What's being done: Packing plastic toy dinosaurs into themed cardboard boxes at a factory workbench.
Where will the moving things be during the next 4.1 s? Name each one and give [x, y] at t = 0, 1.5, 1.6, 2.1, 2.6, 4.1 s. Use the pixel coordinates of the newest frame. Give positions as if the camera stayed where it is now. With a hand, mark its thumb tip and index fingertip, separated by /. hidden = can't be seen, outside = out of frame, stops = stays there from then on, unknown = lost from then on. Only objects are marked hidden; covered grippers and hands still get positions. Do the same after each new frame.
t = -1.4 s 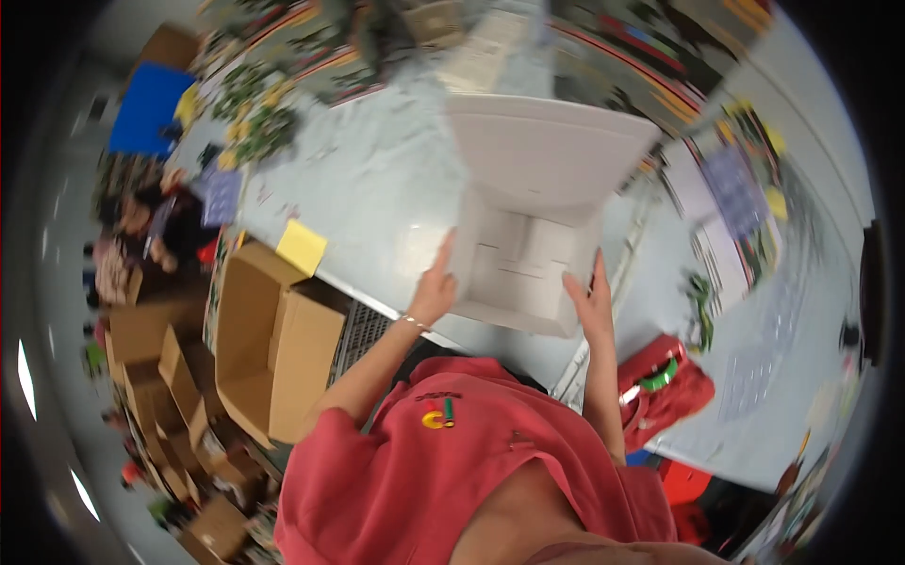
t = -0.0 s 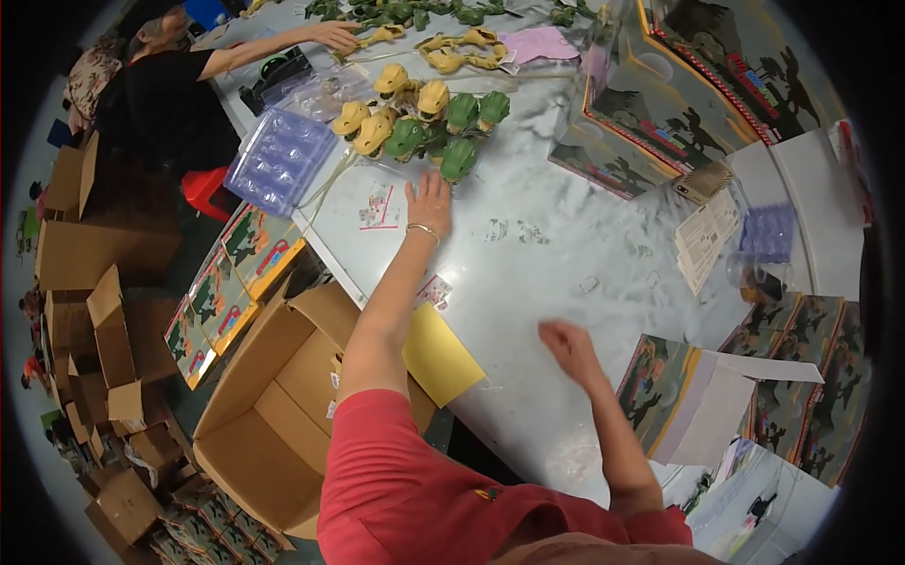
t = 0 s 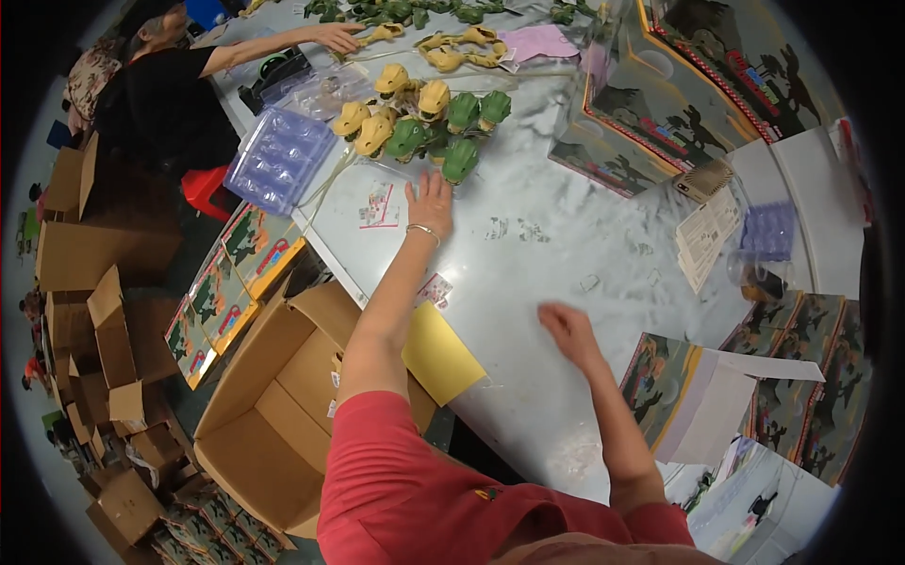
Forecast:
bunch of yellow and green toy dinosaurs: [421, 120] [528, 274] [530, 275] [538, 339] [649, 465] [697, 442]
left hand: [441, 206]/[446, 180] [480, 221]/[500, 224] [483, 220]/[504, 226] [493, 291]/[506, 287] [646, 498]/[644, 453] [698, 405]/[700, 395]
right hand: [546, 324]/[542, 318] [612, 251]/[566, 246] [613, 252]/[566, 244] [628, 306]/[575, 293] [770, 476]/[754, 434] [749, 429]/[729, 405]

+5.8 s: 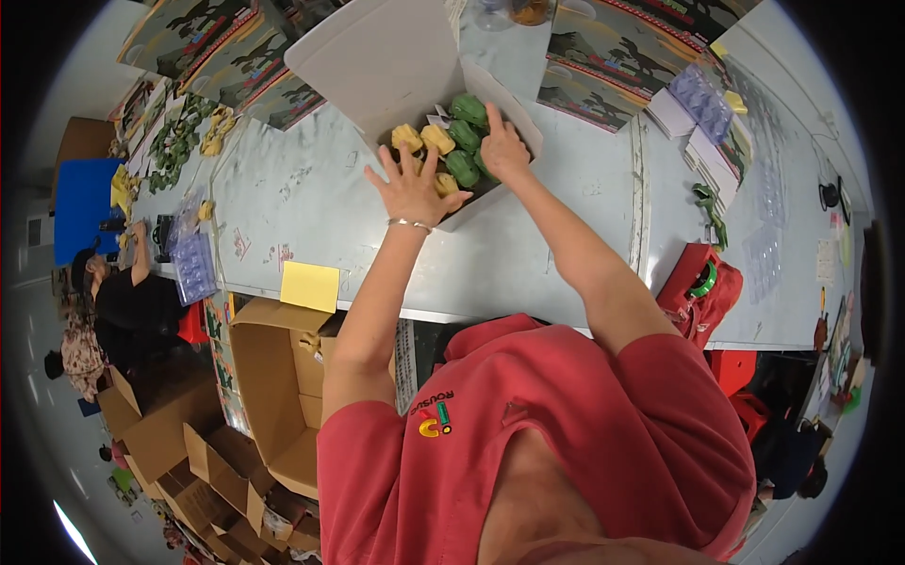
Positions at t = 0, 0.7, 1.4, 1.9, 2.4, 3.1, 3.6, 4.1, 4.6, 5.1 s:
dinosaur-print cardboard box with lid: [441, 138] [441, 138] [494, 209] [486, 218] [492, 214] [491, 200] [485, 240] [487, 269] [470, 288] [463, 312]
bunch of yellow and green toy dinosaurs: [445, 145] [444, 126] [493, 235] [493, 235] [493, 235] [493, 235] [493, 235] hidden hidden hidden
left hand: [468, 194]/[432, 148] [472, 172]/[446, 128] [424, 214]/[390, 181] [463, 219]/[432, 184] [481, 199]/[446, 168] [463, 201]/[455, 180] [445, 205]/[423, 178] [438, 198]/[438, 174] [468, 264]/[451, 230] [451, 298]/[439, 254]
right hand: [487, 139]/[494, 109] [467, 128]/[464, 94] [532, 155]/[520, 136] [550, 163]/[535, 145] [558, 130]/[571, 99] [540, 138]/[532, 109] [535, 158]/[524, 141] [538, 205]/[506, 181] [527, 248]/[518, 200] [552, 303]/[558, 252]

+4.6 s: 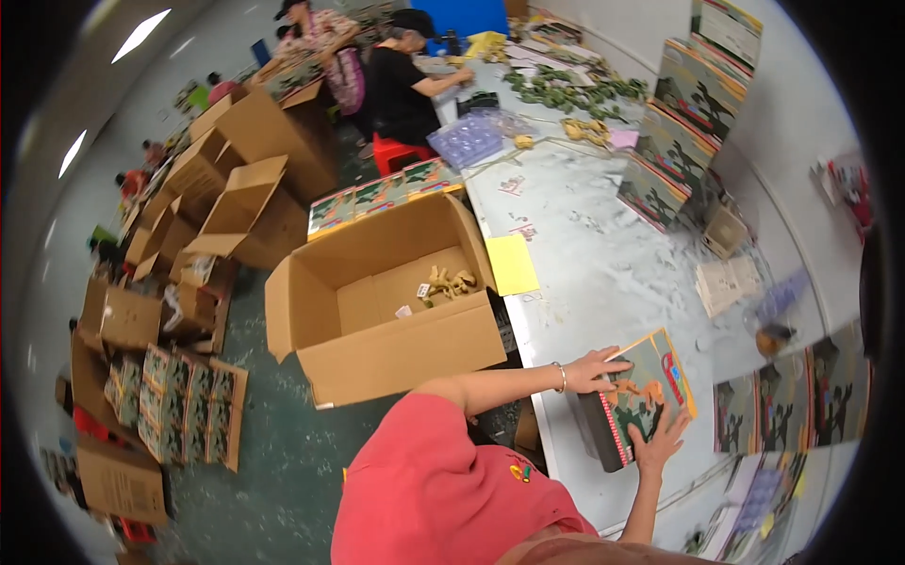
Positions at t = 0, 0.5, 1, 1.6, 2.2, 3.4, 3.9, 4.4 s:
dinosaur-print cardboard box with lid: [636, 398] [643, 399] [639, 397] [642, 394] [641, 395] [642, 398] [661, 390] [666, 395]
left hand: [608, 393]/[629, 368] [589, 391]/[616, 367] [590, 386]/[613, 372] [589, 381]/[613, 365] [584, 381]/[612, 366] [590, 406]/[617, 402] [612, 408]/[641, 401] [615, 413]/[649, 404]
right hand: [633, 430]/[668, 404] [617, 467]/[652, 450] [615, 458]/[637, 450] [619, 454]/[638, 445] [608, 462]/[630, 449] [607, 460]/[615, 453] [631, 449]/[634, 445] [636, 446]/[639, 445]

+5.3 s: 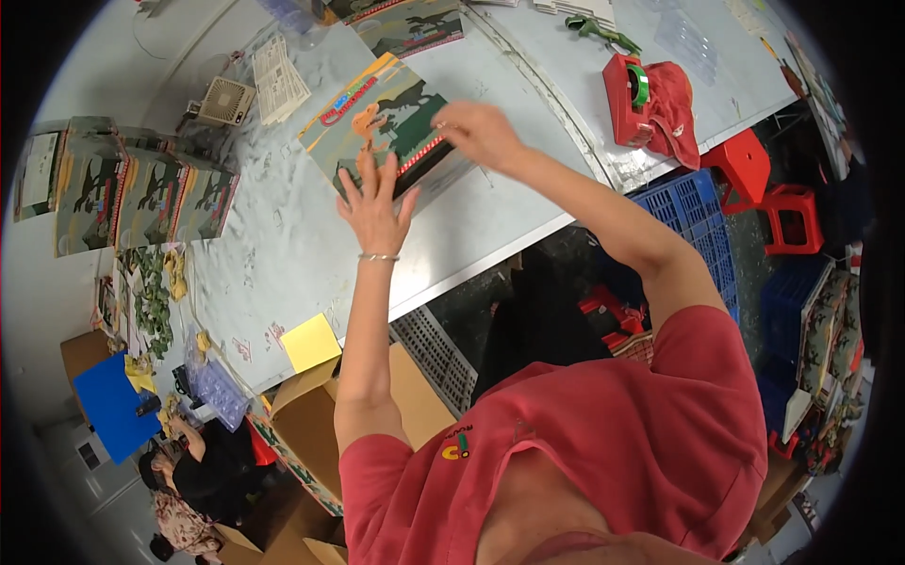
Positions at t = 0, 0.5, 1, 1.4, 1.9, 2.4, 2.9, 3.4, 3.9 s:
left hand: [412, 187]/[387, 155] [419, 213]/[398, 189] [392, 190]/[363, 164] [370, 161]/[353, 138] [371, 166]/[356, 147] [384, 190]/[367, 161] [382, 216]/[364, 174] [380, 213]/[353, 176] [363, 200]/[336, 190]
right hand: [445, 130]/[444, 122] [448, 129]/[450, 105] [450, 114]/[454, 110] [463, 114]/[458, 109] [448, 181]/[440, 161] [469, 124]/[456, 99] [471, 173]/[451, 147] [461, 177]/[441, 160] [432, 160]/[416, 142]

